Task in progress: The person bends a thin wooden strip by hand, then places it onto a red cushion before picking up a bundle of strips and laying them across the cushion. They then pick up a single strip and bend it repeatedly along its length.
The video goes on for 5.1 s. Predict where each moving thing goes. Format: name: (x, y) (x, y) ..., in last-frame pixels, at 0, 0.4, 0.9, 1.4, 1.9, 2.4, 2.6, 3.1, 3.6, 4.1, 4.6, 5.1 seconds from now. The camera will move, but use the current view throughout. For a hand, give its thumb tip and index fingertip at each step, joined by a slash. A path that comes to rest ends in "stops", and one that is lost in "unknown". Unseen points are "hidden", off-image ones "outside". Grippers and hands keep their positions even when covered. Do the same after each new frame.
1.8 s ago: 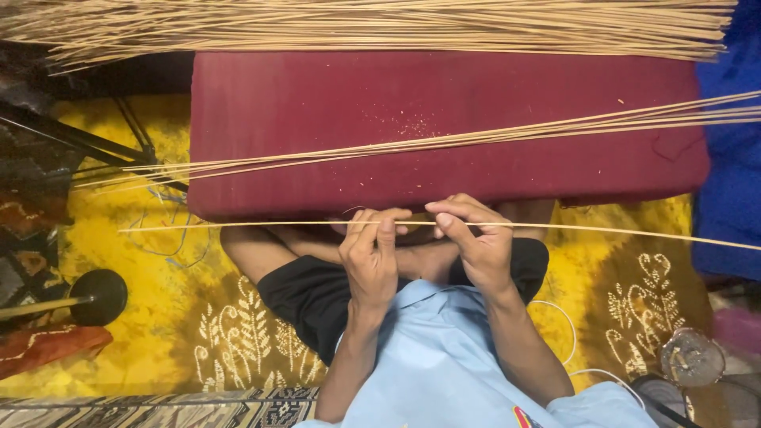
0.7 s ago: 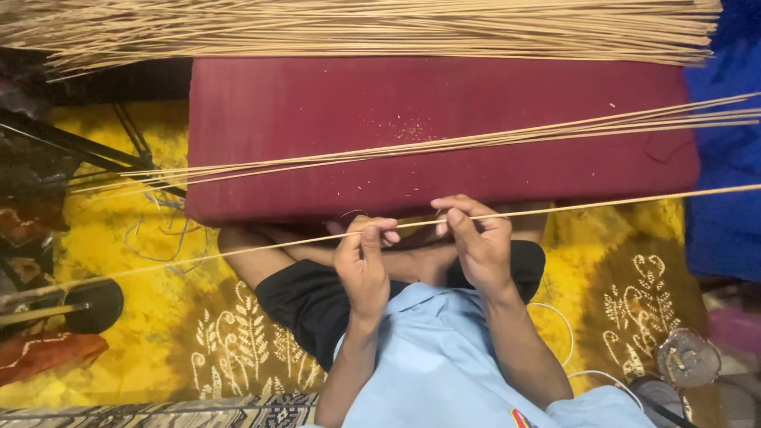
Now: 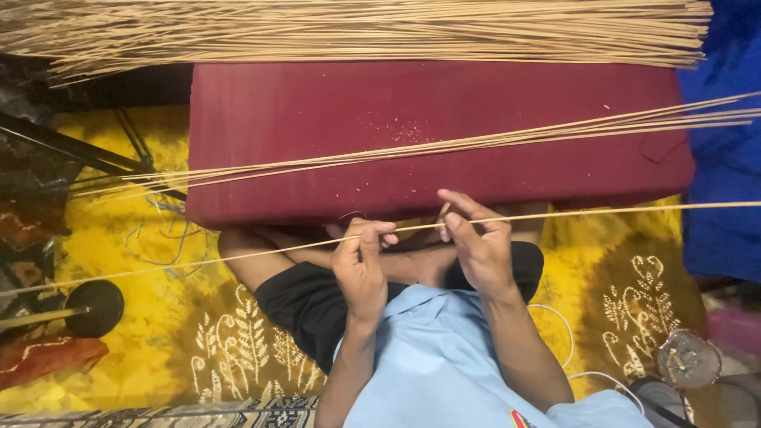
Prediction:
thin wooden strip: (398, 229) (391, 235) (384, 232) (370, 233) (328, 233) (305, 248) (295, 259) (284, 259) (253, 277) (238, 262) (243, 255) (243, 252)
left hand: (370, 225)/(398, 228) (389, 226)/(414, 231) (396, 223)/(416, 226) (395, 222)/(418, 227) (379, 221)/(402, 224) (388, 224)/(411, 225) (387, 227)/(414, 227) (363, 234)/(395, 226) (392, 233)/(416, 232) (387, 224)/(411, 225) (379, 225)/(403, 226) (392, 222)/(413, 225)
right hand: (450, 217)/(440, 194) (435, 227)/(424, 218) (431, 223)/(422, 221) (430, 222)/(423, 218) (415, 231)/(418, 240) (458, 212)/(443, 220) (463, 209)/(445, 217) (485, 207)/(463, 215) (453, 220)/(436, 228) (448, 243)/(441, 212) (461, 225)/(458, 211) (475, 226)/(464, 215)

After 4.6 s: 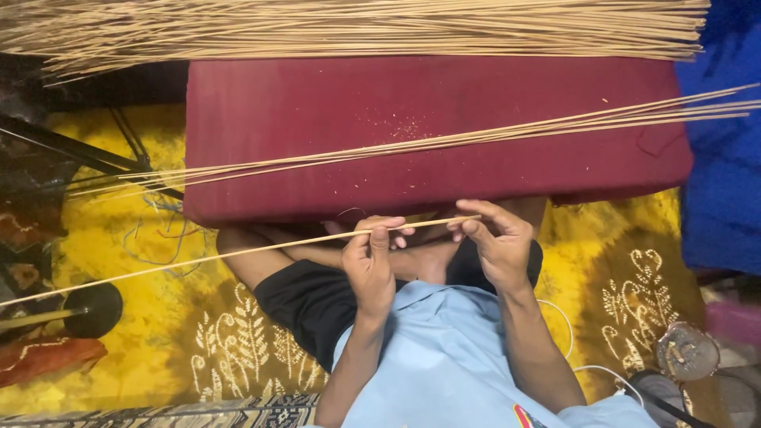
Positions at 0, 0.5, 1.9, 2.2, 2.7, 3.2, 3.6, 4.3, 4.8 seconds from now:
thin wooden strip: (244, 252) (243, 248) (260, 291) (263, 297) (265, 279) (266, 272) stops
left hand: (380, 222)/(404, 223) (393, 219)/(414, 222) (429, 229)/(444, 223) (433, 228)/(448, 222) (430, 231)/(446, 221) (423, 229)/(439, 222) (421, 232)/(437, 225) (428, 233)/(444, 226) (421, 231)/(437, 226)
right hand: (462, 222)/(459, 208) (476, 223)/(465, 212) (462, 216)/(453, 225) (467, 215)/(459, 224) (464, 228)/(460, 235) (515, 212)/(511, 223) (516, 207)/(511, 186) (497, 213)/(488, 227) (500, 220)/(487, 217)

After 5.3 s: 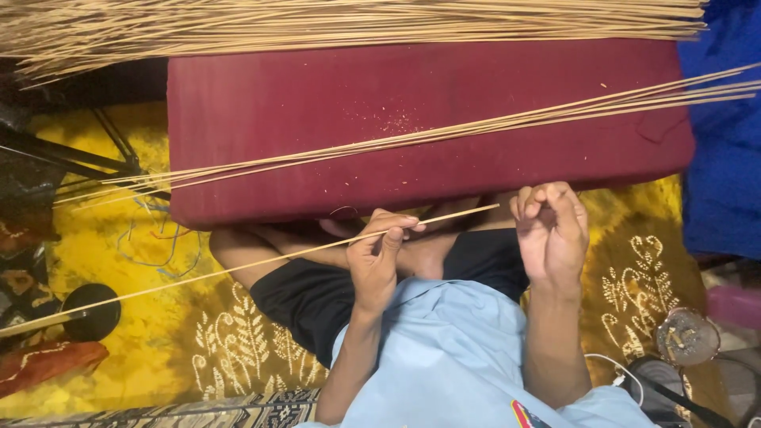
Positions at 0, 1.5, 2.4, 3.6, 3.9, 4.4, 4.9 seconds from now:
thin wooden strip: (252, 265) (263, 258) (267, 263) (267, 260) (271, 258) (327, 187) (387, 158)
left hand: (402, 224)/(419, 221) (421, 223)/(451, 221) (429, 240)/(419, 213) (414, 230)/(424, 235) (388, 226)/(398, 231) (252, 217)/(272, 208) (224, 201)/(236, 207)
right hand: (553, 187)/(545, 199) (483, 201)/(467, 211) (498, 200)/(482, 211) (491, 206)/(475, 216) (505, 205)/(489, 213) (619, 122)/(631, 114) (746, 92)/outside

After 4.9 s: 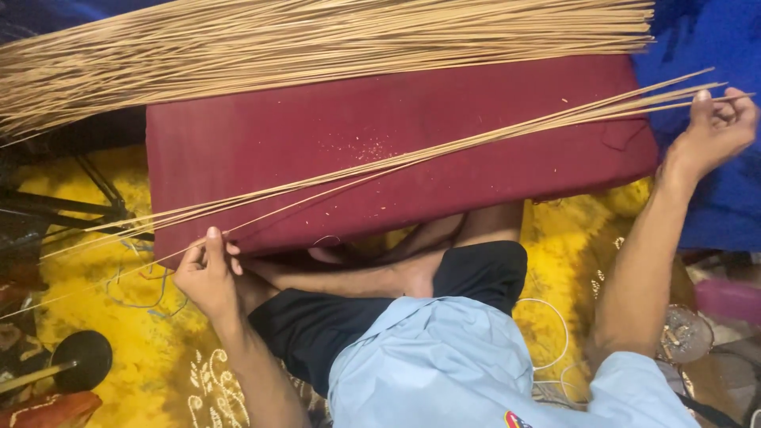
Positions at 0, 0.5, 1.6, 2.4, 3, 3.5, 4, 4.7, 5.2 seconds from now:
thin wooden strip: (369, 178) (389, 172) hidden hidden hidden hidden hidden hidden hidden
small bundle of thin wooden strips: (390, 163) (390, 163) (383, 165) (382, 167) (379, 168) (377, 169) (376, 173) (371, 182) (371, 182)
left hand: (211, 230)/(223, 236) (230, 216)/(237, 241) (316, 183)/(317, 180) (320, 185)/(318, 182) (318, 185)/(319, 179) (316, 184)/(319, 181) (314, 183)/(317, 176) (319, 185)/(312, 170) (279, 83)/(276, 73)
right hand: (702, 95)/(728, 89) (687, 94)/(742, 88) (458, 152)/(458, 146) (463, 147)/(461, 144) (464, 144)/(463, 143) (464, 145)/(464, 143) (461, 146)/(458, 142) (454, 126)/(453, 110) (428, 16)/(429, 15)

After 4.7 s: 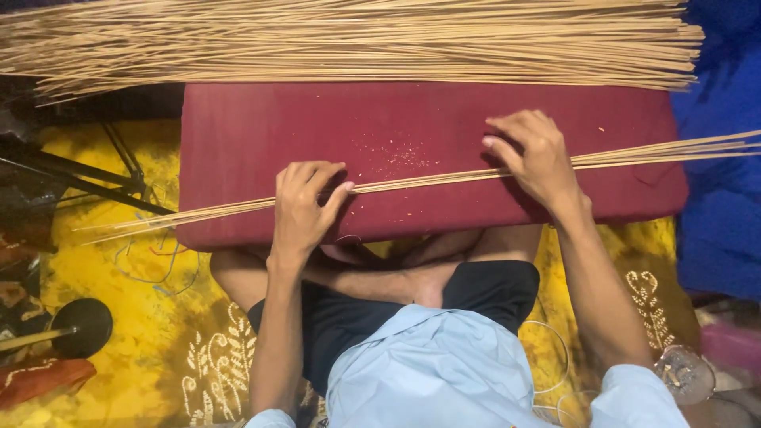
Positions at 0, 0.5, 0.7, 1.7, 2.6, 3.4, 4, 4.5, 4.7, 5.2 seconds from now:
thin wooden strip: hidden hidden hidden (450, 191) (507, 222) (552, 221) (548, 223) (546, 235) (545, 242) (550, 239)
left hand: (352, 185)/(346, 169) (323, 81)/(320, 71) (319, 82)/(318, 74) (319, 204)/(348, 208) (390, 226)/(422, 233) (360, 230)/(393, 234) (370, 236)/(391, 231) (382, 231)/(390, 228) (378, 231)/(386, 232) (375, 236)/(380, 229)
right hand: (488, 142)/(488, 127) (472, 33)/(474, 32) (470, 42)/(472, 40) (648, 199)/(672, 191) (482, 209)/(475, 221) (474, 208)/(463, 223) (483, 212)/(470, 221) (457, 226)/(452, 227) (454, 232)/(449, 235) (466, 227)/(461, 229)

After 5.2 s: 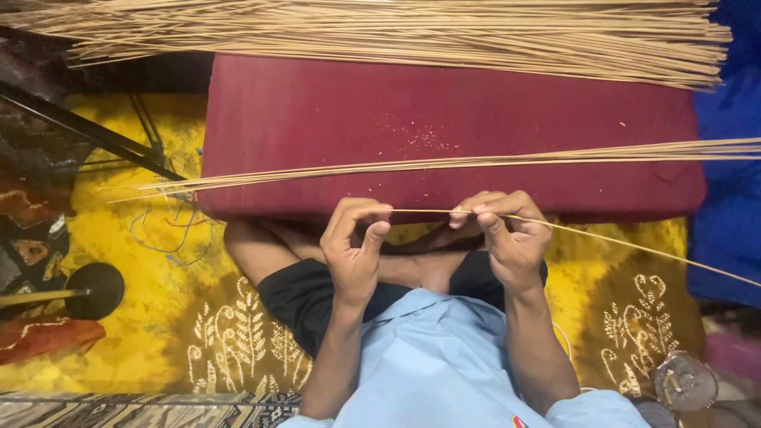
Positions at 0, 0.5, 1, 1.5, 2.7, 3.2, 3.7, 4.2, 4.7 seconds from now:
left hand: (390, 218)/(394, 211) (383, 210)/(383, 213) (368, 208)/(375, 222) (386, 222)/(382, 222) (379, 224)/(367, 234) (368, 227)/(355, 221) (378, 225)/(379, 229) (385, 223)/(390, 205) (396, 217)/(404, 231)
right hand: (483, 214)/(477, 215) (494, 216)/(489, 220) (484, 220)/(476, 223) (495, 217)/(489, 219) (487, 222)/(481, 224) (479, 225)/(474, 227) (480, 222)/(476, 225) (482, 219)/(477, 222) (472, 225)/(467, 227)

